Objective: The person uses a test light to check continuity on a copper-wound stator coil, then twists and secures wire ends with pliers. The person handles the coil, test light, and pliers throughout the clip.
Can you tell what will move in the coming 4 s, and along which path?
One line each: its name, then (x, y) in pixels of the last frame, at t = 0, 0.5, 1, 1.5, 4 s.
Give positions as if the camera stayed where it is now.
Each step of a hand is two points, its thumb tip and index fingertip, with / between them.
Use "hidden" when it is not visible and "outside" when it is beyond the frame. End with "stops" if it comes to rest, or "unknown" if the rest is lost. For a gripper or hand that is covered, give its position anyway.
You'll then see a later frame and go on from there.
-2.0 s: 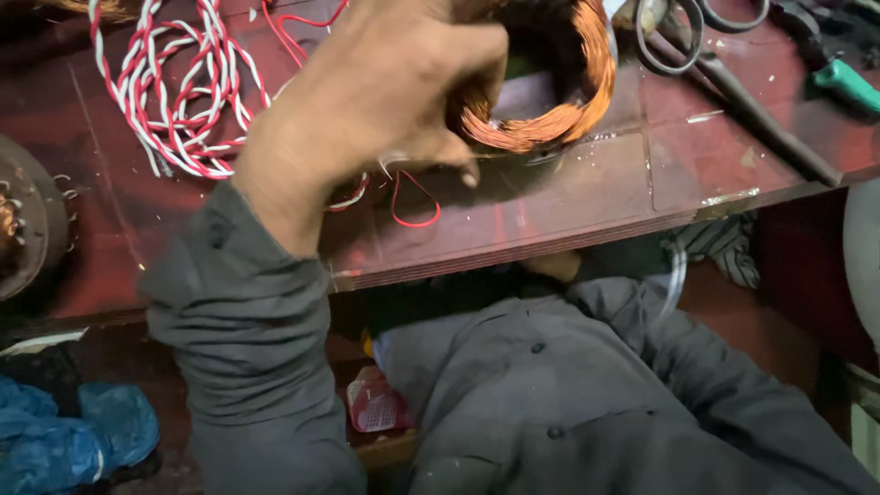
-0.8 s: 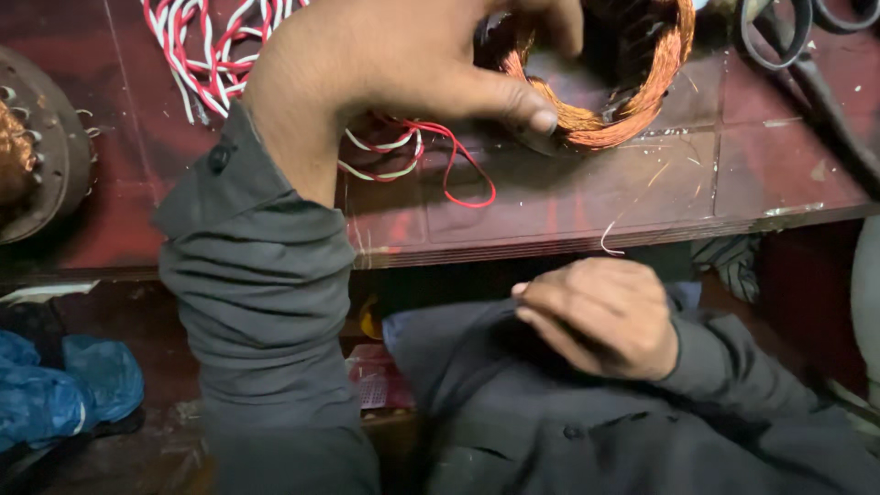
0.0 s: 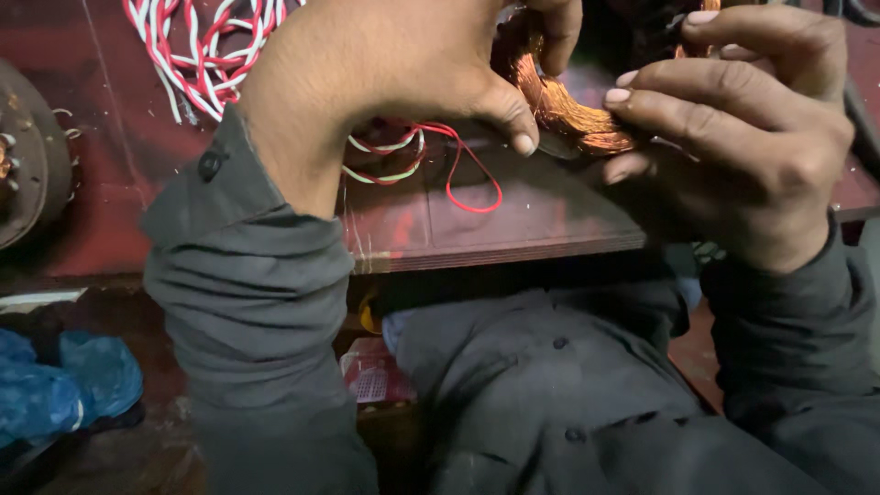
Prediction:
copper-wound stator: (612, 58) (614, 55) (633, 73) stops
right hand: (594, 171)/(615, 95) (616, 134)/(632, 92) (722, 229)/(758, 206) (695, 220)/(712, 209) (527, 198)/(561, 98)

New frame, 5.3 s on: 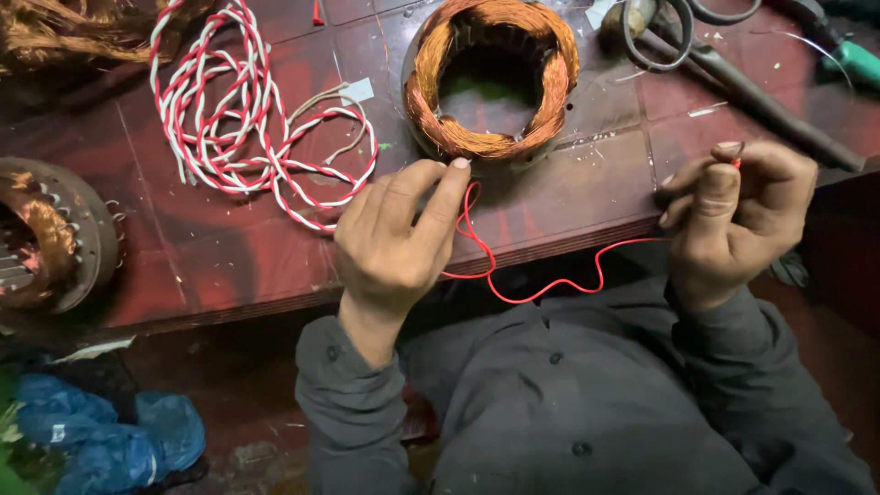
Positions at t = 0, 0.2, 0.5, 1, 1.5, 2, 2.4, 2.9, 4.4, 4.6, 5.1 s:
orange test probe with red lead: (733, 164) (728, 165) (692, 181) (643, 166) (641, 164) (634, 168) (633, 168) (632, 169) (664, 207) (669, 215) (668, 223)
left hand: (445, 182)/(456, 156) (442, 181)/(457, 151) (455, 177)/(456, 153) (449, 176)/(463, 148) (442, 163)/(454, 145) (459, 160)/(446, 167) (458, 161)/(456, 153) (462, 167)/(463, 143) (439, 182)/(429, 165) (443, 177)/(432, 161) (448, 175)/(444, 167)
right hand: (720, 167)/(731, 162) (712, 169)/(723, 160) (643, 162)/(655, 145) (595, 158)/(598, 159) (594, 158)/(597, 157) (593, 163)/(592, 152) (592, 163)/(590, 152) (590, 165)/(589, 151) (629, 204)/(630, 201) (635, 208)/(630, 201) (630, 213)/(633, 209)

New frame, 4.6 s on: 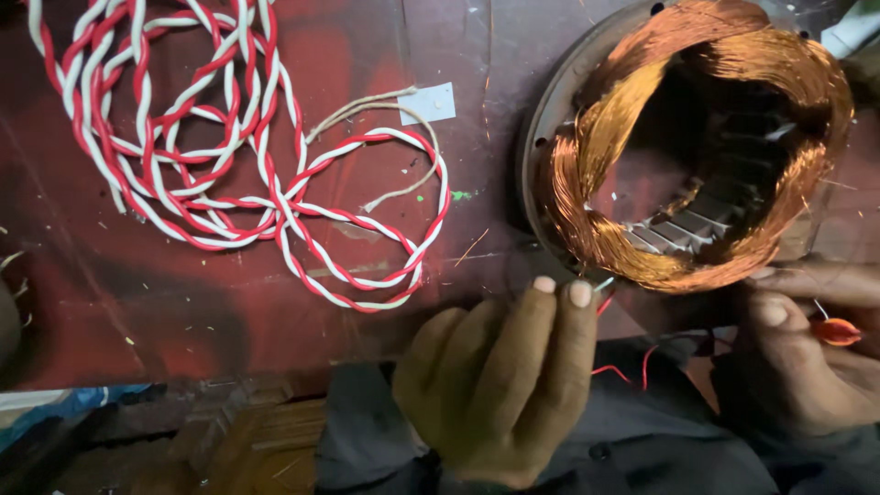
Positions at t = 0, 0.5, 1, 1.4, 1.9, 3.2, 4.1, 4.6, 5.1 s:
clear test light probe with red lead: (597, 289) (617, 302) (613, 300) (608, 312) (606, 311) hidden hidden hidden hidden
orange test probe with red lead: (836, 331) (835, 347) (838, 348) (834, 347) (835, 353) (850, 345) outside (842, 304) (763, 282)
left hand: (582, 288)/(583, 281) (594, 290)/(599, 291) (563, 294)/(586, 288) (585, 294)/(591, 293) (586, 298)/(593, 301) (567, 325)/(619, 288) (586, 323)/(639, 294) (591, 319)/(631, 304) (582, 311)/(627, 302)
right hand: (782, 298)/(775, 282) (777, 308)/(781, 300) (786, 314)/(780, 292) (783, 314)/(772, 292) (779, 317)/(770, 302) (799, 321)/(805, 271) (845, 333)/(850, 277) (812, 286)/(859, 265) (779, 272)/(815, 284)

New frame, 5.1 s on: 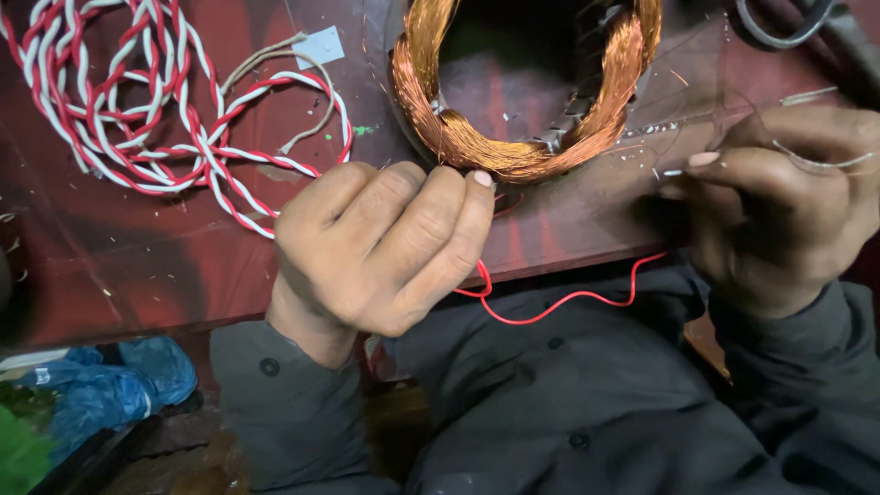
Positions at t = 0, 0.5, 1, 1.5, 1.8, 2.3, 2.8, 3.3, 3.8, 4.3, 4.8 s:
clear test light probe with red lead: hidden hidden hidden hidden hidden hidden (440, 319) (455, 258) (438, 259) (450, 261) (447, 263)
orange test probe with red lead: (677, 173) (662, 185) (694, 191) (694, 196) (682, 193) (689, 181) (687, 191) (706, 191) (699, 201) stops
left hand: (455, 197)/(480, 174) (453, 201)/(480, 178) (448, 196)/(471, 174) (446, 211)/(476, 188) (455, 204)/(470, 196) (491, 204)/(475, 200) (490, 272)/(461, 265) (489, 237)/(460, 213) (462, 241)/(448, 210) (475, 238)/(458, 213) (480, 237)/(459, 214)
right hand: (694, 162)/(716, 161) (678, 190)/(701, 171) (686, 185)/(718, 185) (680, 193)/(735, 183) (676, 191)/(733, 178) (679, 185)/(733, 164) (679, 183)/(739, 179) (701, 186)/(758, 181) (692, 194)/(748, 191) stops

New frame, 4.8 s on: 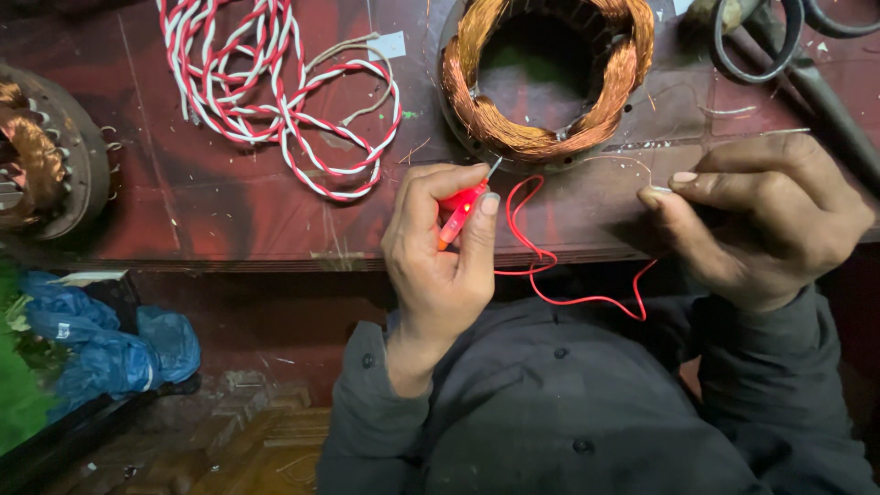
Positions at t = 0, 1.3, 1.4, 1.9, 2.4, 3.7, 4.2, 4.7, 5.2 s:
orange test probe with red lead: (661, 190) (664, 189) (665, 189) (663, 190) (678, 200) outside outside hidden hidden
right hand: (652, 185)/(694, 182) (656, 179)/(698, 175) (657, 179)/(701, 176) (657, 181)/(699, 178) (665, 188)/(715, 185) (846, 46)/(861, 28) (847, 16)/(860, 1) (831, 1)/outside outside

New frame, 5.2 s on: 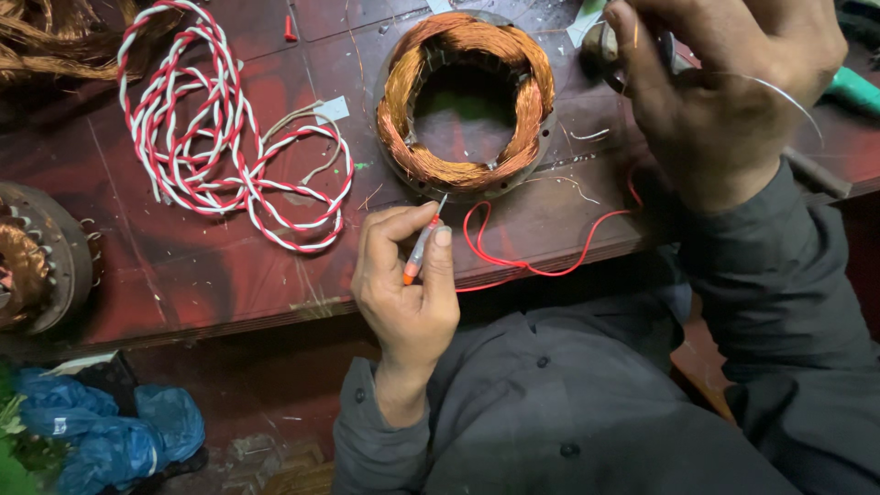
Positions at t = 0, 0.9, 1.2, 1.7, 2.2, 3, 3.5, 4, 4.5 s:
clear test light probe with red lead: (421, 246) (419, 246) (420, 245) (419, 246) (420, 245) (422, 245) (389, 215) (318, 82) hidden
left hand: (440, 228)/(427, 210) (441, 225)/(426, 207) (442, 225)/(427, 205) (443, 225)/(427, 206) (442, 223)/(429, 205) (442, 227)/(429, 208) (394, 221)/(378, 198) (331, 103)/(324, 83) outside
right hand: (659, 28)/(662, 25) (648, 26)/(651, 29) (648, 26)/(652, 30) (644, 29)/(649, 37) (668, 28)/(673, 27) (731, 17)/outside (697, 13)/outside (697, 26)/outside (693, 35)/(706, 17)

